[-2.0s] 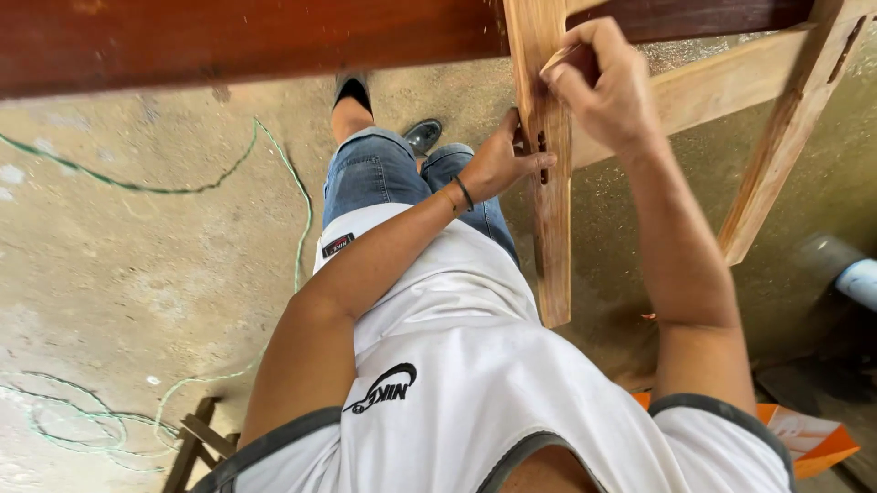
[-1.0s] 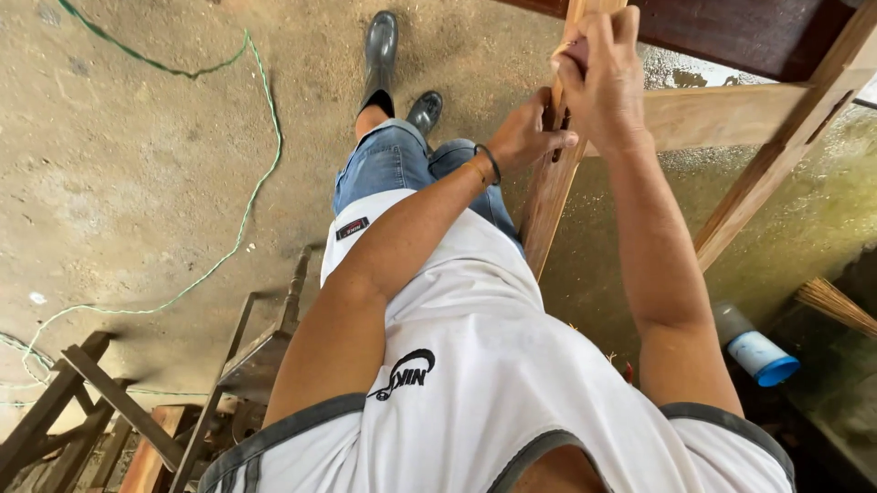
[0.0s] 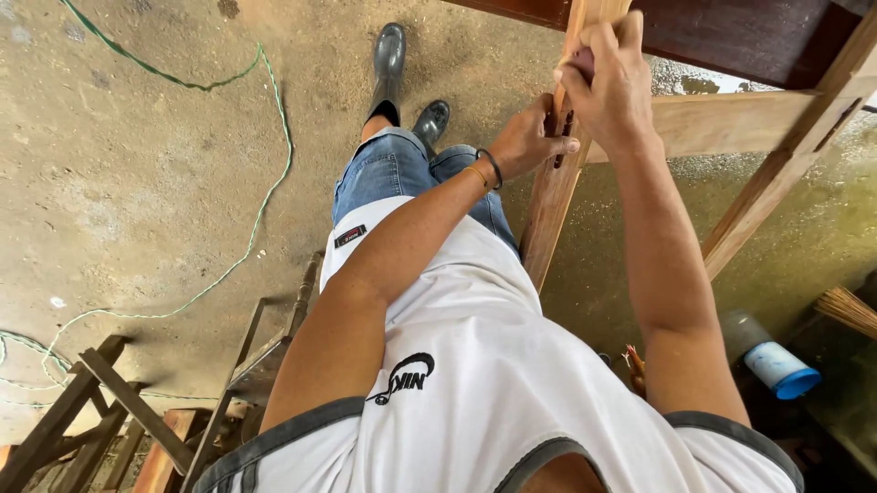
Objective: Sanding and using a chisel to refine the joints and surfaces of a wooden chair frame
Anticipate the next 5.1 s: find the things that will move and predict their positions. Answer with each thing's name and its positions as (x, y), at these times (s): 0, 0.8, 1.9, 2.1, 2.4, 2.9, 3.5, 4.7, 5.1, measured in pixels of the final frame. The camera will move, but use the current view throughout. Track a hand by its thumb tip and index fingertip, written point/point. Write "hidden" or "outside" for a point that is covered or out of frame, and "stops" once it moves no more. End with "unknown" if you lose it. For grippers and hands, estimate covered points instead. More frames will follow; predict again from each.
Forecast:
reddish-brown sandpaper piece: (581, 62) (587, 68) outside outside outside outside outside outside outside
left hand: (576, 142)/(556, 120) (575, 137)/(557, 113) (572, 141)/(550, 112) (580, 124)/(558, 93) (582, 90)/(558, 75) (581, 77)/(561, 60) (582, 74)/(565, 51) outside outside
right hand: (563, 63)/(583, 41) (575, 58)/(585, 47) outside outside outside outside outside outside outside

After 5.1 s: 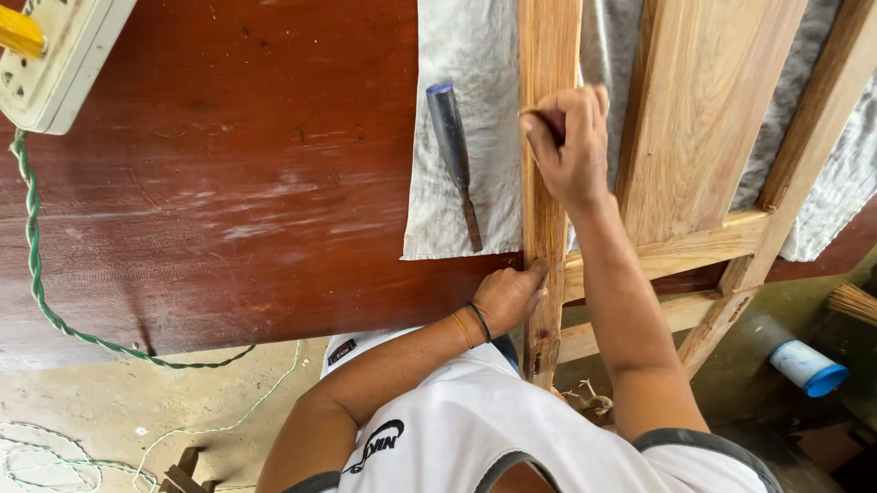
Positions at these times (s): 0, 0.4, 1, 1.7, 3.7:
reddish-brown sandpaper piece: (550, 123) (550, 100) (550, 32) outside (552, 212)
left hand: (542, 292)/(538, 273) (543, 290)/(540, 275) (541, 287)/(539, 274) (546, 282)/(539, 274) (488, 293)/(474, 303)
right hand: (530, 103)/(542, 103) (534, 83)/(545, 89) (524, 11)/(542, 22) outside (543, 228)/(553, 233)

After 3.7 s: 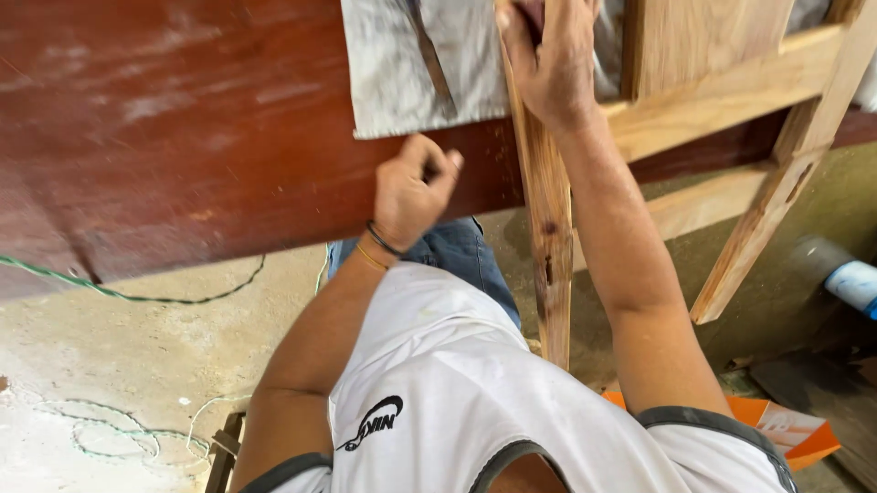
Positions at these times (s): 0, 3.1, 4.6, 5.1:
reddish-brown sandpaper piece: (529, 14) (551, 242) hidden hidden
right hand: (519, 42)/(535, 50) (533, 231)/(544, 233) unknown

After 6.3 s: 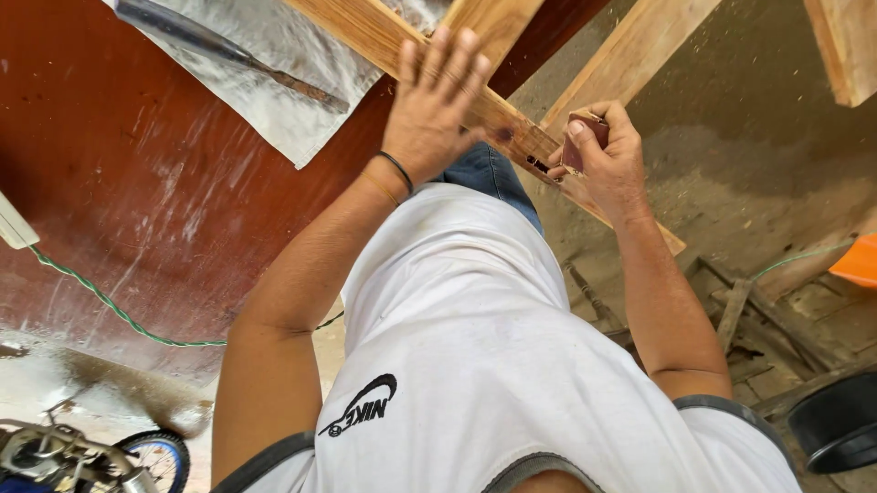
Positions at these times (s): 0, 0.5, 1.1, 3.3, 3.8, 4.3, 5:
reddish-brown sandpaper piece: (584, 141) (513, 132) (492, 108) hidden outside outside outside
left hand: (492, 132)/(487, 61) (442, 97)/(428, 21) (440, 93)/(427, 33) unknown
right hand: (574, 123)/(580, 126) (512, 128)/(515, 108) (498, 118)/(501, 88) unknown

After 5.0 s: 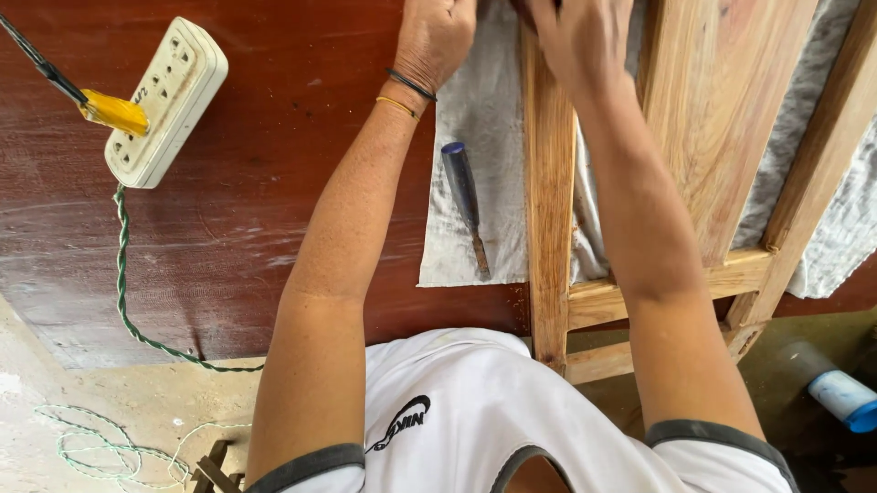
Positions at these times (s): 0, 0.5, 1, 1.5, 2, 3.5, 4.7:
reddish-brown sandpaper piece: (581, 18) (608, 4) (735, 199) stops
dark gray sandpaper sheet: hidden hidden hidden hidden (720, 328) (554, 380) (552, 369)
left hand: outside/(489, 2) outside (625, 216)/(611, 158) (632, 188)/(625, 146) (591, 243)/(589, 226) (484, 351)/(487, 347) (517, 387)/(515, 353)

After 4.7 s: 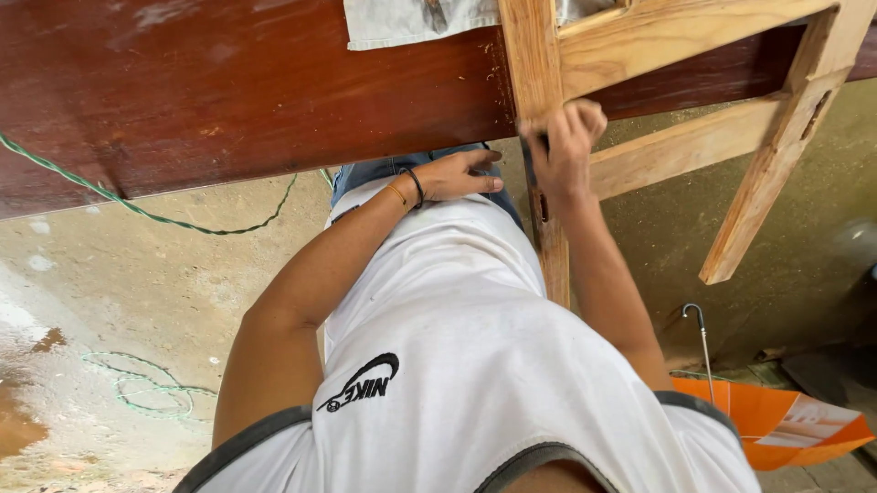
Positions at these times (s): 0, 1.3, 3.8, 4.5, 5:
dark gray sandpaper sheet: (539, 140) (515, 73) outside outside outside
left hand: (501, 186)/(500, 159) (506, 168)/(483, 173) (516, 61)/(549, 26) outside outside
right hand: (520, 126)/(540, 133) (507, 22)/(519, 35) outside outside outside

